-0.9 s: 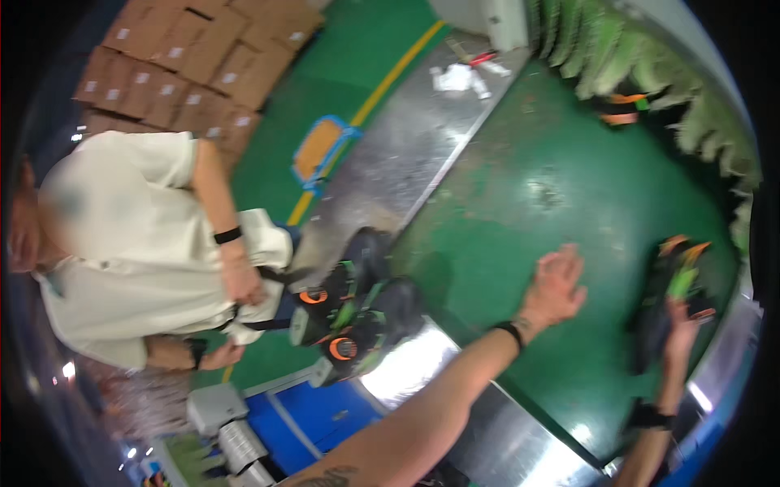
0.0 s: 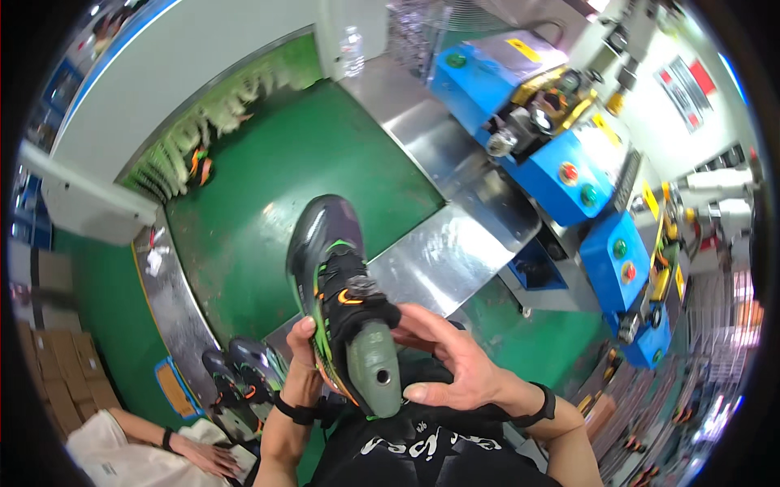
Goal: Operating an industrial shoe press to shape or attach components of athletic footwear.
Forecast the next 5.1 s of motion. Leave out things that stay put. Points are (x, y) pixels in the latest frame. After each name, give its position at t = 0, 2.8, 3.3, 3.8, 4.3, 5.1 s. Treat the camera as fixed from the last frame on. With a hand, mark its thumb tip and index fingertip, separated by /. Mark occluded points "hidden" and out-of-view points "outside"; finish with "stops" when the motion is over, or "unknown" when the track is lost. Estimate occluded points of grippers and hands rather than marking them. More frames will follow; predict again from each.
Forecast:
black and green sneaker on a last: (344, 304) (550, 112) (559, 95) stops
black and green sneaker on a last: (555, 103) (465, 199) (487, 185) (487, 185) (459, 216) (322, 358)
left hand: (309, 315)/(356, 286) (462, 244)/(453, 210) (494, 140)/(479, 118) (483, 160)/(467, 136) (461, 252)/(449, 226) (366, 364)/(332, 363)
right hand: (409, 397)/(402, 308) (557, 95)/(572, 102) (496, 106)/(502, 90) (540, 143)/(554, 116) (554, 248)/(554, 228) (285, 414)/(278, 371)

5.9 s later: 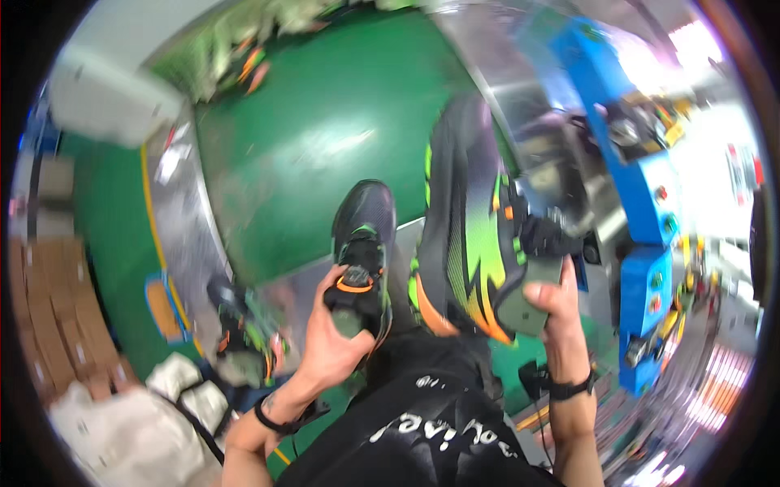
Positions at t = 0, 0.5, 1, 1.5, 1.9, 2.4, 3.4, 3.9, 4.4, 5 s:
black and green sneaker on a last: (362, 262) (590, 429) outside outside hidden hidden hidden hidden hidden hidden
black and green sneaker on a last: (475, 231) (559, 481) outside outside hidden hidden hidden hidden hidden hidden
black and green sneaker on a last: (249, 67) (249, 67) (249, 67) (249, 67) (249, 67) (249, 67) (558, 186) (657, 354) (646, 403) (684, 330)
black and green sneaker on a last: (682, 300) (682, 300) (682, 300) (682, 300) (682, 300) (682, 300) (682, 300) (682, 300) (672, 294) (672, 324)
left hand: (375, 329)/(353, 268) (547, 449)/(587, 402) outside outside (484, 271)/(495, 255) (275, 198)/(256, 196) (487, 172)/(479, 144) (660, 341)/(662, 313) (674, 300)/(676, 291) (670, 343)/(670, 304)
right hand: (530, 292)/(527, 238) outside outside outside (578, 388)/(583, 377) (330, 100)/(331, 65) (567, 253)/(565, 230) (640, 384)/(646, 365) (632, 428)/(628, 421) (686, 341)/(683, 333)

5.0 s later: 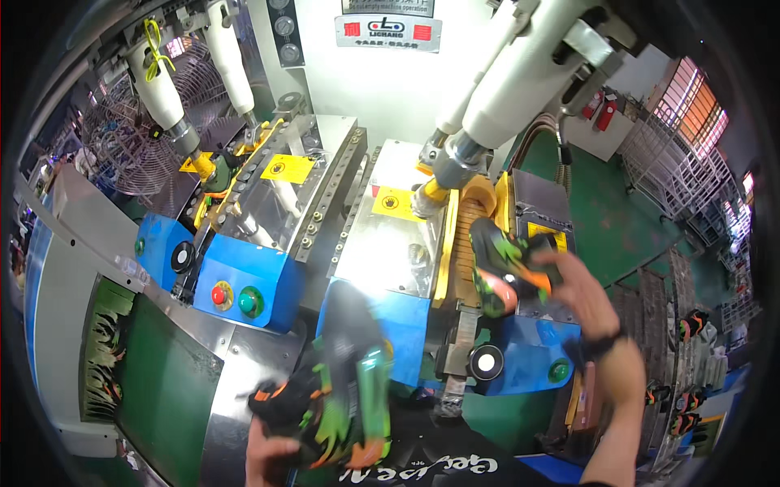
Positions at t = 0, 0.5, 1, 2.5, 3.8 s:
black and green sneaker on a last: (509, 265) (475, 243) (472, 244) hidden hidden
black and green sneaker on a last: (341, 390) (281, 446) (282, 411) outside outside
black and green sneaker on a last: hidden hidden hidden (114, 403) (150, 447)
left hand: (299, 444)/(297, 386) (302, 459)/(298, 442) (257, 425)/(262, 413) (176, 433)/(163, 429) (173, 450)/(185, 439)
right hand: (536, 262)/(527, 255) (477, 239)/(491, 231) (310, 321)/(317, 289) (148, 389)/(137, 381) (200, 456)/(195, 420)

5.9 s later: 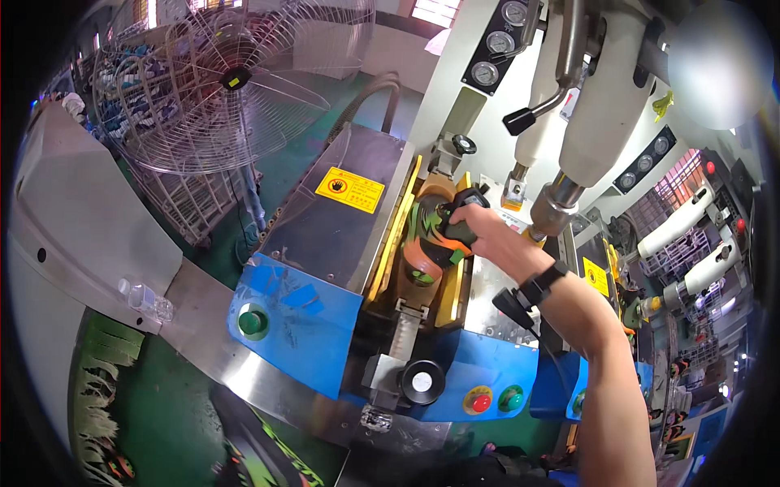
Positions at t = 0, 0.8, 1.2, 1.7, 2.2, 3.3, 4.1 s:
black and green sneaker on a last: (262, 448) outside outside outside outside outside outside
black and green sneaker on a last: (436, 237) (414, 250) (414, 250) (414, 250) (396, 252) (405, 243) (405, 243)
left hand: outside/(243, 486) (379, 450)/(333, 419) (376, 403)/(354, 391) (362, 421)/(341, 406) (370, 425)/(343, 406) (375, 445)/(315, 420) outside
right hand: (434, 236)/(431, 227) (352, 348)/(359, 307) (341, 355)/(345, 300) (416, 263)/(433, 243) (391, 240)/(418, 225) (357, 407)/(346, 362) outside/(459, 466)

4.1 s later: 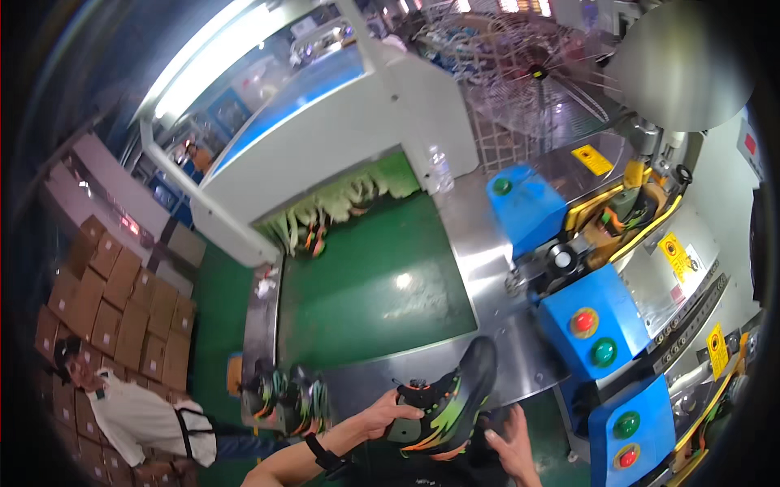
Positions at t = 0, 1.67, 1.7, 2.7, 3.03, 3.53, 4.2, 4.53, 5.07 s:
black and green sneaker on a last: (445, 408) outside outside outside hidden hidden hidden hidden hidden
black and green sneaker on a last: (313, 241) (313, 241) (313, 241) (313, 241) (313, 241) (313, 241) (313, 241) (313, 241) (369, 309)

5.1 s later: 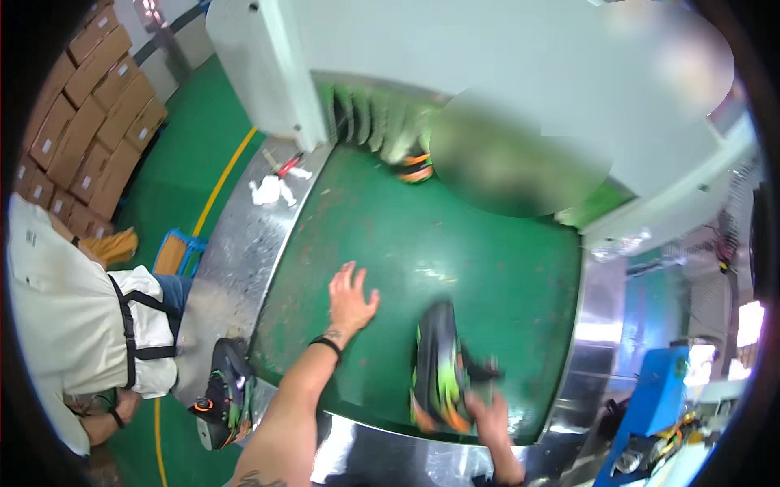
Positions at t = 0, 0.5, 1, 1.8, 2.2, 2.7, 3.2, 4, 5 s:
black and green sneaker on a last: hidden hidden hidden hidden outside outside outside (367, 451) (322, 461)
black and green sneaker on a last: (445, 371) outside hidden hidden outside outside hidden hidden hidden
left hand: (374, 292)/(361, 269) outside/(552, 458) unknown
right hand: (467, 398)/(474, 390) outside unknown

